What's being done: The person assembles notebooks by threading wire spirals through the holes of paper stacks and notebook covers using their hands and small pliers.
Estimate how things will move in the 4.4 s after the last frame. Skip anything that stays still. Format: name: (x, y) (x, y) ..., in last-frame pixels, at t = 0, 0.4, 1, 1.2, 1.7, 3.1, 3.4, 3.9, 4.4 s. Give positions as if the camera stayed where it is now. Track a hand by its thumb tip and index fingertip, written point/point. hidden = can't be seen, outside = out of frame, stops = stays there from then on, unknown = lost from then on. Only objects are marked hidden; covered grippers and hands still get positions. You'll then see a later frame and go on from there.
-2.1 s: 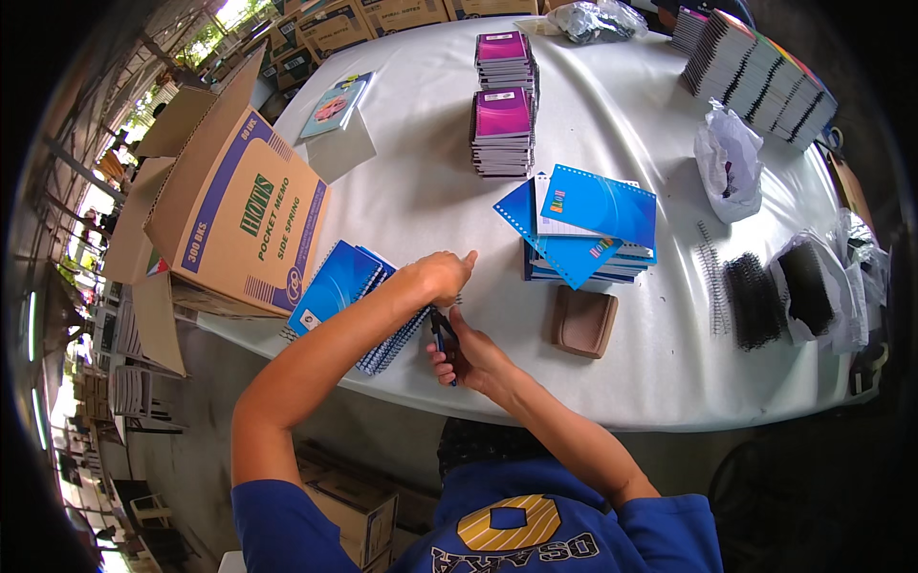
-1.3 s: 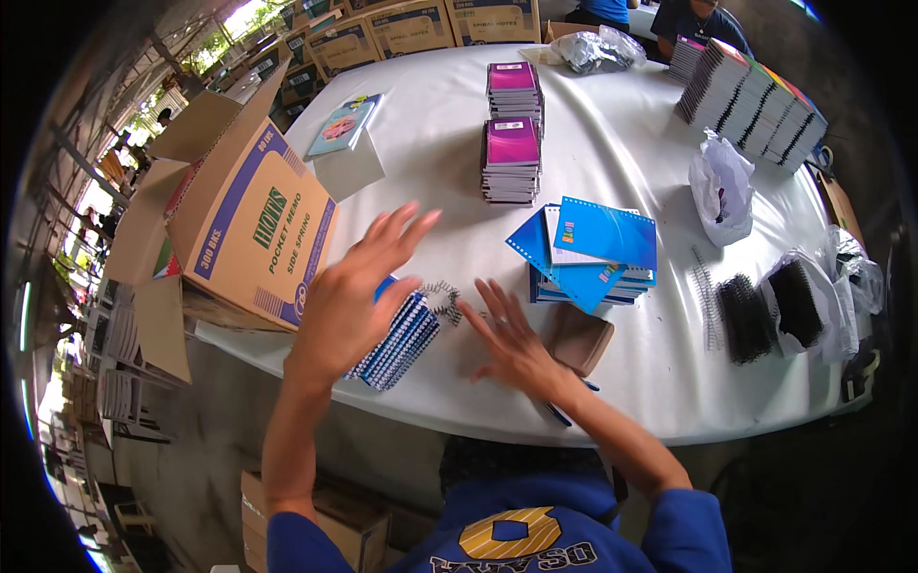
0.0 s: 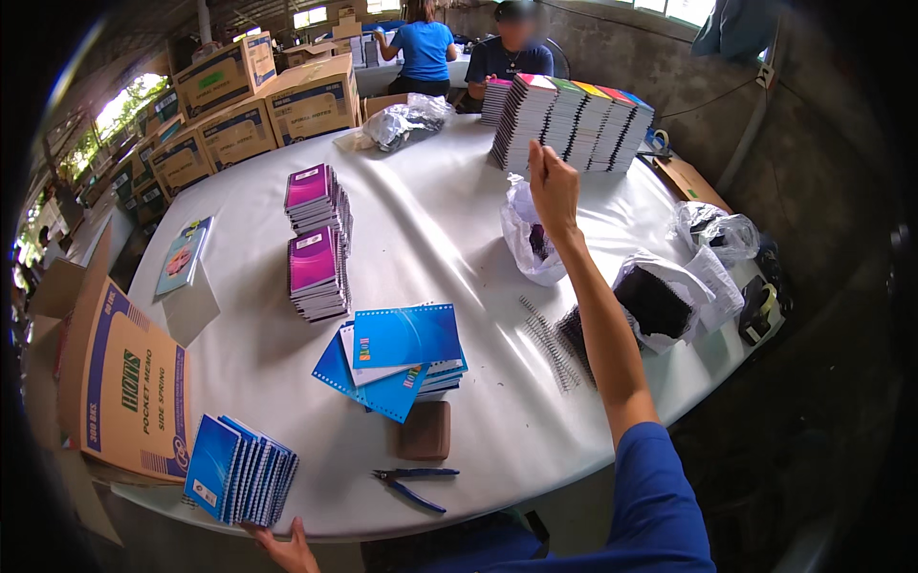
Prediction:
stack of blue spiral-bound notebooks: (240, 471) (239, 471) (233, 447) (231, 452) (235, 446) (236, 438) stops
blue-handled pliers: (413, 483) (413, 483) (402, 471) (401, 476) (383, 483) (228, 435) (246, 438) stops
left hand: (291, 516)/(237, 515) (289, 507)/(248, 508) (262, 492)/(207, 482) (242, 502)/(191, 498) (238, 446)/(226, 424) (246, 442)/(233, 422) (245, 445)/(229, 422) (251, 448)/(231, 421) (257, 451)/(230, 420)
right hand: (528, 146)/(532, 167) (536, 176)/(546, 175) (408, 495)/(395, 466) (414, 480)/(409, 452) (410, 490)/(375, 475) (252, 418)/(235, 423) (282, 420)/(266, 415) (268, 421)/(253, 425) (266, 420)/(251, 426)

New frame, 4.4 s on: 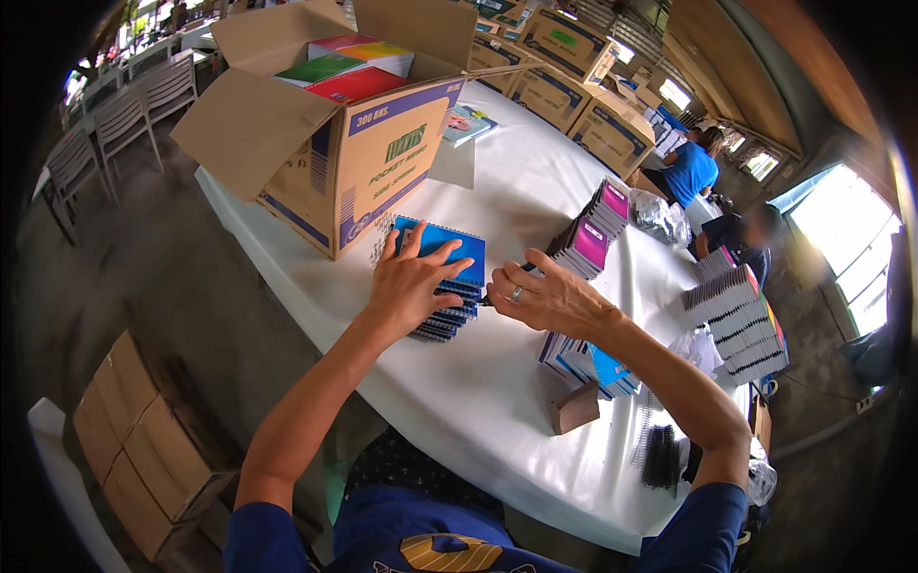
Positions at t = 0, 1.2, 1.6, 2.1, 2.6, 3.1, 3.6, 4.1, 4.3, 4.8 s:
blue-handled pliers: (502, 292) (495, 309) (490, 313) (502, 301) (496, 303) (498, 299) (489, 300) (490, 303) stops
left hand: (458, 302)/(468, 263) (444, 318)/(469, 251) (445, 313)/(467, 247) unknown
right hand: (519, 297)/(505, 288) (514, 312)/(498, 303) (515, 329)/(521, 330) (507, 318)/(491, 309) (503, 324)/(487, 315) (502, 323)/(489, 312) (491, 325)/(478, 322) (495, 326)/(494, 322) (501, 333)/(496, 327) (489, 330)/(475, 324)

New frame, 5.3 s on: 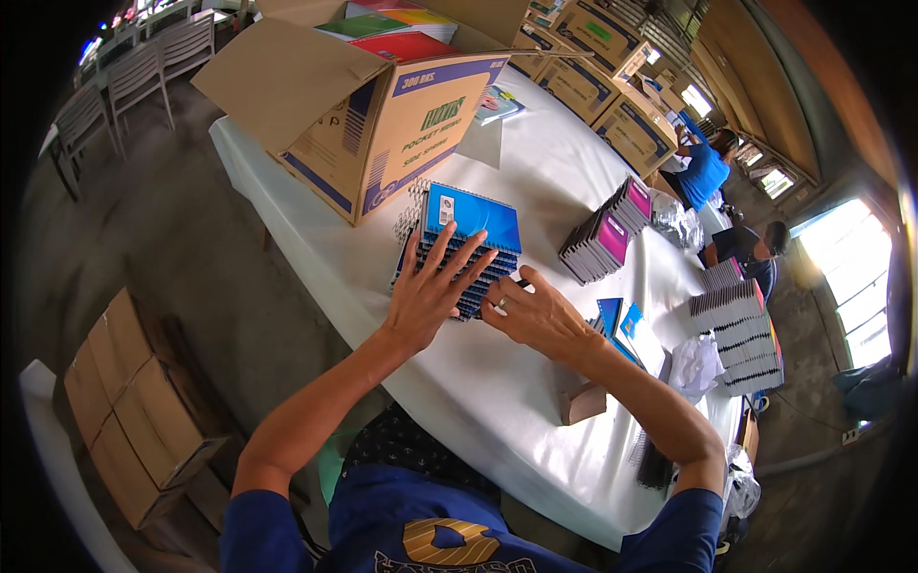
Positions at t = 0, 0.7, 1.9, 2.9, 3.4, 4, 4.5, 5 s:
stack of blue spiral-bound notebooks: (463, 246) (462, 247) (465, 248) (462, 245) (451, 249) (456, 265) (431, 304) (461, 273)
blue-handled pliers: (516, 289) (515, 294) hidden (507, 323) (530, 387) stops
left hand: (457, 315)/(495, 254) (455, 313)/(494, 256) (450, 305)/(491, 260) (449, 298)/(490, 263) (413, 318)/(392, 304) (401, 261)/(398, 262) (448, 251)/(434, 275) (465, 221)/(447, 257)
right hand: (507, 315)/(498, 309) (508, 317)/(499, 310) (506, 325)/(502, 315) (495, 345)/(493, 333) (530, 251)/(544, 253) (510, 249)/(466, 254) (472, 367)/(483, 344) (401, 298)/(426, 261)

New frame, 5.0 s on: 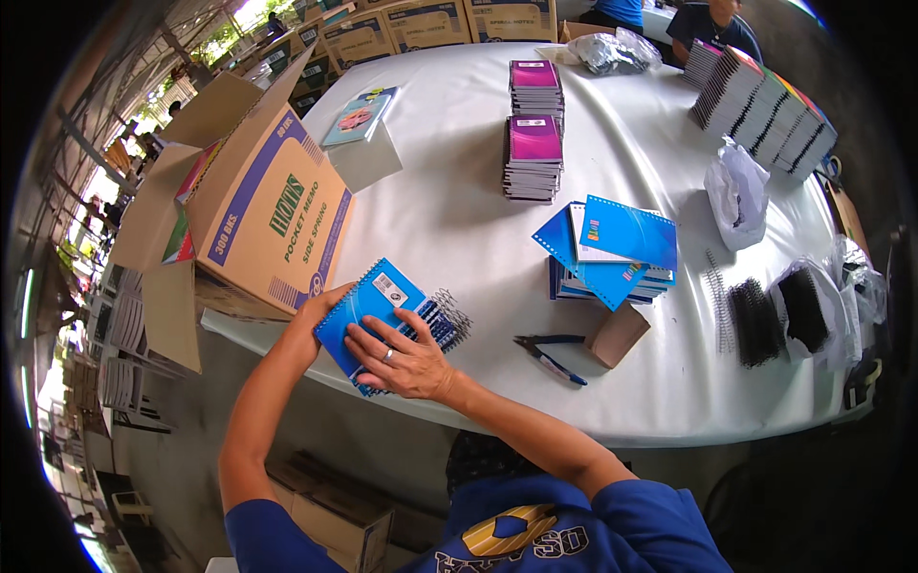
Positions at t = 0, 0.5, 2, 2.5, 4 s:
stack of blue spiral-bound notebooks: (384, 324) (391, 340) (387, 344) (386, 345) (375, 337)
blue-handled pliers: (549, 352) (522, 354) (432, 347) (436, 351) (446, 362)
left hand: (365, 272)/(389, 301) (431, 337)/(434, 283) (432, 309)/(478, 279) (434, 313)/(477, 280) (437, 320)/(483, 289)
right hand: (356, 379)/(350, 340) (539, 371)/(534, 343) (447, 324)/(412, 374) (457, 325)/(420, 375) (467, 335)/(430, 381)

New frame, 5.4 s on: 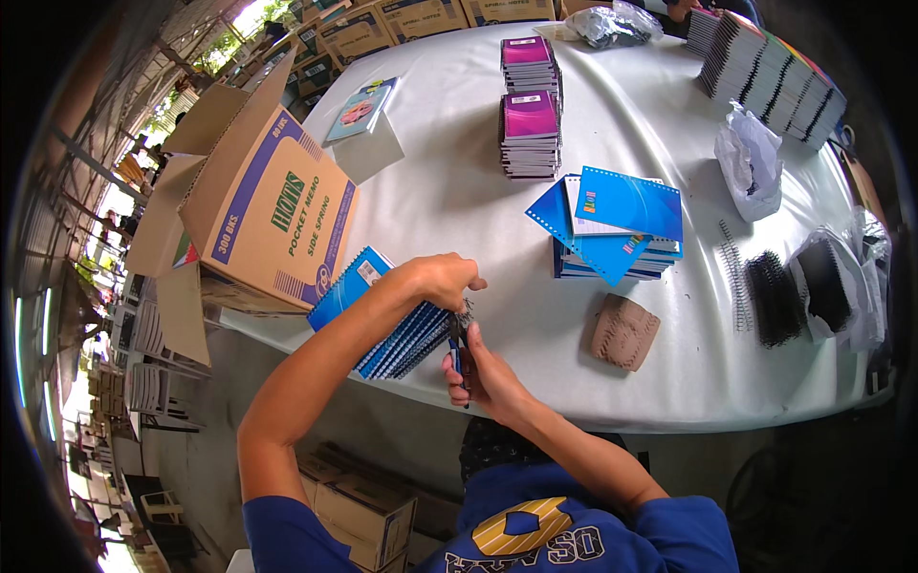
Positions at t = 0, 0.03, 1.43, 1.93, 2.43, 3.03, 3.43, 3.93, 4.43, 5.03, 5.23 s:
blue-handled pliers: (460, 351) (460, 349) (465, 353) (464, 359) (464, 367) (465, 354) (459, 359) (509, 339) (585, 319) stops
left hand: (454, 309)/(483, 280) (455, 309)/(483, 281) (457, 310)/(499, 280) (458, 307)/(510, 284) (450, 311)/(511, 291) (454, 309)/(504, 276) (454, 306)/(511, 279) (470, 305)/(521, 272) (469, 247)/(474, 180) (338, 393)/(303, 374) (401, 391)/(348, 369)
right hand: (477, 322)/(442, 367) (477, 322)/(443, 367) (481, 321)/(447, 363) (480, 326)/(448, 370) (481, 334)/(449, 378) (474, 323)/(455, 366) (476, 326)/(448, 370) (502, 344)/(518, 362) (474, 341)/(472, 263) (483, 330)/(509, 327) (694, 142)/(705, 130)

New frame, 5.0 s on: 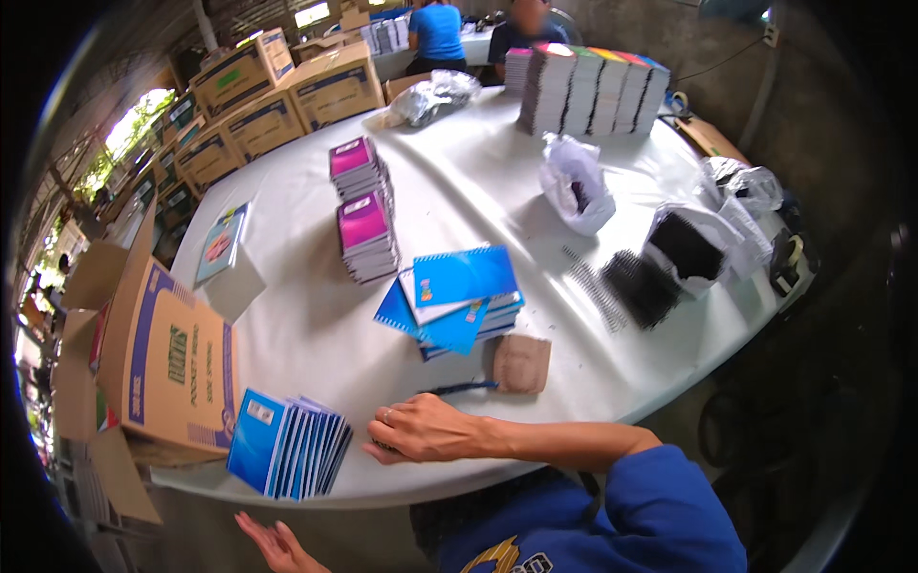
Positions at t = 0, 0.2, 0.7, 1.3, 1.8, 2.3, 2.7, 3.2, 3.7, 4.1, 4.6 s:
stack of blue spiral-bound notebooks: (287, 446) (287, 446) (286, 452) (279, 416) (280, 412) (295, 389) (301, 384) stops
blue-handled pliers: (456, 388) (456, 388) (456, 388) (447, 396) (416, 437) (314, 396) (294, 383) (299, 392) (314, 394) (307, 400) (309, 401)
left hand: (280, 524)/(243, 516) (334, 506)/(281, 500) (329, 494)/(295, 492) (309, 464)/(273, 454) (286, 473)/(247, 464) (295, 402)/(277, 382) (300, 400)/(284, 381) (300, 402)/(279, 380) (306, 405)/(282, 381) (314, 410)/(284, 378) (319, 415)/(283, 375)
right hand: (375, 432)/(396, 422) (505, 199)/(512, 185) (557, 153)/(560, 152) (459, 430)/(445, 395) (450, 445)/(421, 432) (340, 398)/(303, 384) (303, 368)/(280, 381) (309, 369)/(295, 368) (331, 379)/(314, 372) (320, 382)/(302, 390) (321, 386)/(306, 396)

